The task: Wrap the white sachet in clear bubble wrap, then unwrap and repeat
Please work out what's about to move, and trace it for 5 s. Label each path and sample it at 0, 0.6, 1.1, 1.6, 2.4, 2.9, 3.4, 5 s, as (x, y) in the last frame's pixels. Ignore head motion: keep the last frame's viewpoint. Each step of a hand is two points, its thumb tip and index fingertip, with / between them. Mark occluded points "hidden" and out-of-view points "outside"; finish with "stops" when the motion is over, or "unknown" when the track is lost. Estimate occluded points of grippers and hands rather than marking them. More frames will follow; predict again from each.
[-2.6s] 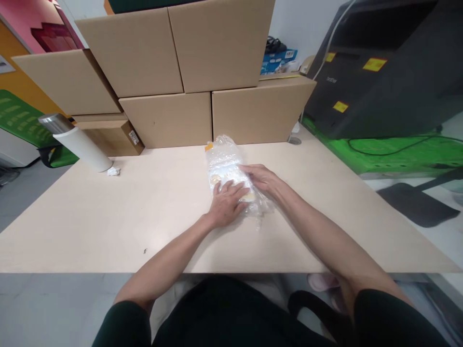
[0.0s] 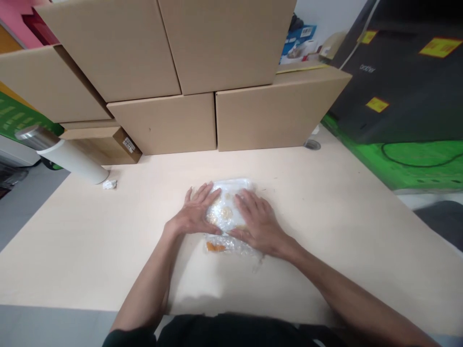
white sachet with yellow circles: (229, 205) (231, 203) (230, 204) (232, 203) (194, 196) (210, 211) (212, 216) (179, 206)
clear bubble wrap sheet: (231, 216) (235, 214) (236, 215) (239, 214) (226, 200) (242, 215) (228, 218) (239, 209)
left hand: (223, 234)/(221, 190) (235, 226)/(222, 188) (233, 221)/(232, 194) (247, 247)/(240, 220) (170, 196)/(172, 200) (192, 234)/(189, 224) (137, 242)/(119, 228) (160, 213)/(156, 218)
right hand: (229, 229)/(233, 196) (235, 215)/(237, 186) (233, 212)/(236, 188) (259, 188)/(259, 181) (282, 176)/(285, 170) (299, 171)/(296, 167) (298, 178)/(297, 174) (302, 181)/(301, 176)

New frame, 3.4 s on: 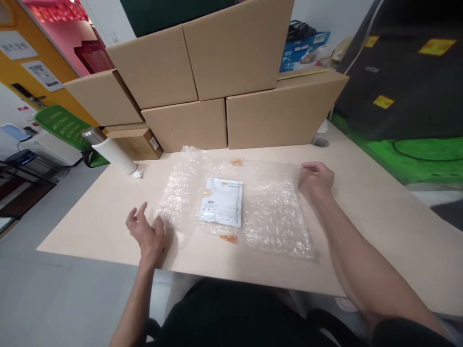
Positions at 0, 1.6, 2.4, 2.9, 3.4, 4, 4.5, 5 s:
white sachet with yellow circles: (221, 202) (194, 194) (193, 199) (193, 202) (194, 194) (229, 194) (227, 197) (270, 183)
clear bubble wrap sheet: (235, 202) (247, 201) (233, 193) (234, 194) (237, 196) (252, 189) (255, 189) (275, 180)
left hand: (160, 216)/(147, 203) (177, 197)/(174, 201) unknown
right hand: (304, 170)/(303, 167) (310, 175)/(308, 170) (283, 197)/(280, 193) (198, 219)/(197, 213) (199, 209)/(195, 206) (247, 201)/(244, 202) (231, 193)/(229, 200) (287, 184)/(273, 186)

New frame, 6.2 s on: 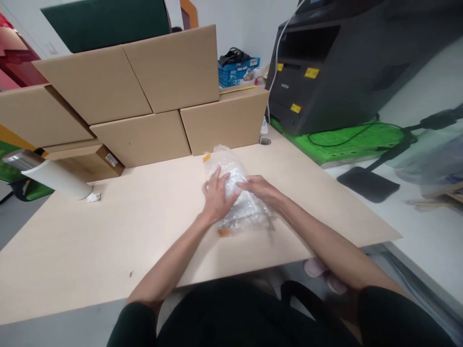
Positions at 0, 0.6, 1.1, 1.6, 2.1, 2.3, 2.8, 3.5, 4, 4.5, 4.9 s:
white sachet with yellow circles: (235, 191) (219, 193) (218, 193) (217, 195) (217, 194) (216, 193) (215, 189) (200, 180) (203, 192) stops
clear bubble wrap sheet: (237, 191) (223, 198) (221, 198) (220, 198) (221, 195) (221, 194) (221, 194) (223, 177) (210, 182) (215, 188) (214, 187)
left hand: (237, 191)/(229, 175) (205, 184)/(197, 180) (213, 195)/(208, 178) (218, 214)/(212, 184) (230, 221)/(222, 187) (231, 224)/(227, 192) (212, 201)/(218, 188) (194, 193)/(177, 177) (157, 208)/(141, 203) unknown
right hand: (234, 183)/(239, 186) (226, 177)/(230, 182) (214, 195)/(214, 178) (215, 199)/(213, 181) (227, 176)/(228, 168) (231, 177)/(235, 170) (234, 183)/(240, 190) (239, 173)/(253, 179) (246, 172)/(254, 175) (247, 178)/(251, 177) (247, 179)/(250, 179)

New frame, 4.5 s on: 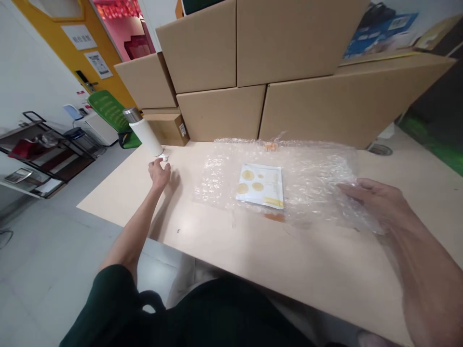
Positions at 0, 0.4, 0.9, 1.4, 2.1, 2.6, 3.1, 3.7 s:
white sachet with yellow circles: (260, 185) (260, 185) (240, 182) (215, 180) (214, 180) (216, 179) (243, 187) (244, 185)
clear bubble wrap sheet: (279, 183) (277, 182) (281, 182) (274, 183) (267, 181) (266, 183) (272, 184) (276, 182)
right hand: (336, 186)/(344, 186) (334, 187)/(340, 189) (333, 187)/(340, 188) (330, 189)/(338, 191) (238, 187)/(235, 179) (221, 180)/(211, 180) (256, 194)/(253, 192) unknown

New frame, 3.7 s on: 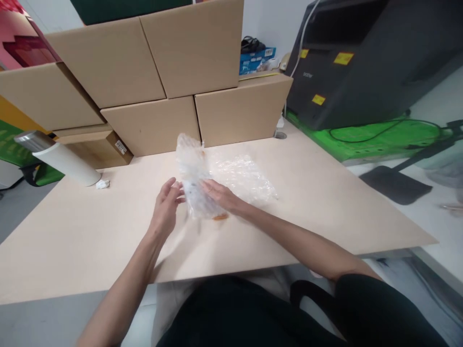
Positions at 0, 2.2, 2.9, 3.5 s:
white sachet with yellow circles: (199, 191) (215, 185) stops
clear bubble wrap sheet: (223, 180) (223, 192) stops
left hand: (181, 182)/(178, 180) (207, 183)/(196, 169) (213, 213)/(207, 176) (213, 214)/(206, 177)

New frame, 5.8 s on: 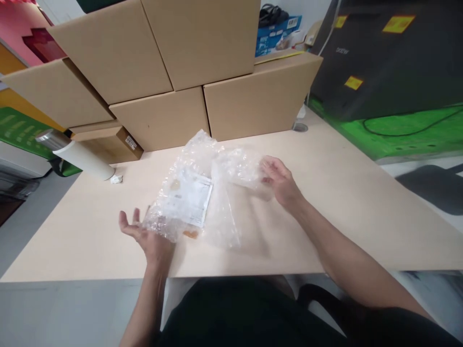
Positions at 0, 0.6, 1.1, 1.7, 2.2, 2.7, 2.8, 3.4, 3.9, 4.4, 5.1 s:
white sachet with yellow circles: (188, 198) (187, 204) (187, 204) (189, 209) (138, 232) (134, 241) (134, 242) (159, 214) (173, 214) (204, 204) (235, 182)
clear bubble wrap sheet: (207, 191) (194, 186) (195, 195) (205, 201) (205, 201) (205, 201) (204, 204) (216, 188) (214, 192) (224, 185) (233, 177)
left hand: (156, 212)/(143, 201) (147, 225)/(144, 227) (132, 242)/(121, 244) (186, 219)/(186, 224) (147, 239)/(150, 241) (140, 245)/(134, 242) (142, 245)/(140, 248) (189, 222)/(199, 214) (185, 221)/(174, 207) (203, 202)/(205, 184) (264, 219)/(250, 182)
right hand: (262, 164)/(260, 159) (245, 194)/(234, 172) (246, 195)/(246, 180) (218, 208)/(214, 195) (180, 228)/(178, 214) (168, 235)/(166, 231) (161, 240)/(165, 237) (193, 204)/(194, 215) (193, 212)/(202, 220) (219, 195)/(215, 194) (260, 186)/(256, 190)

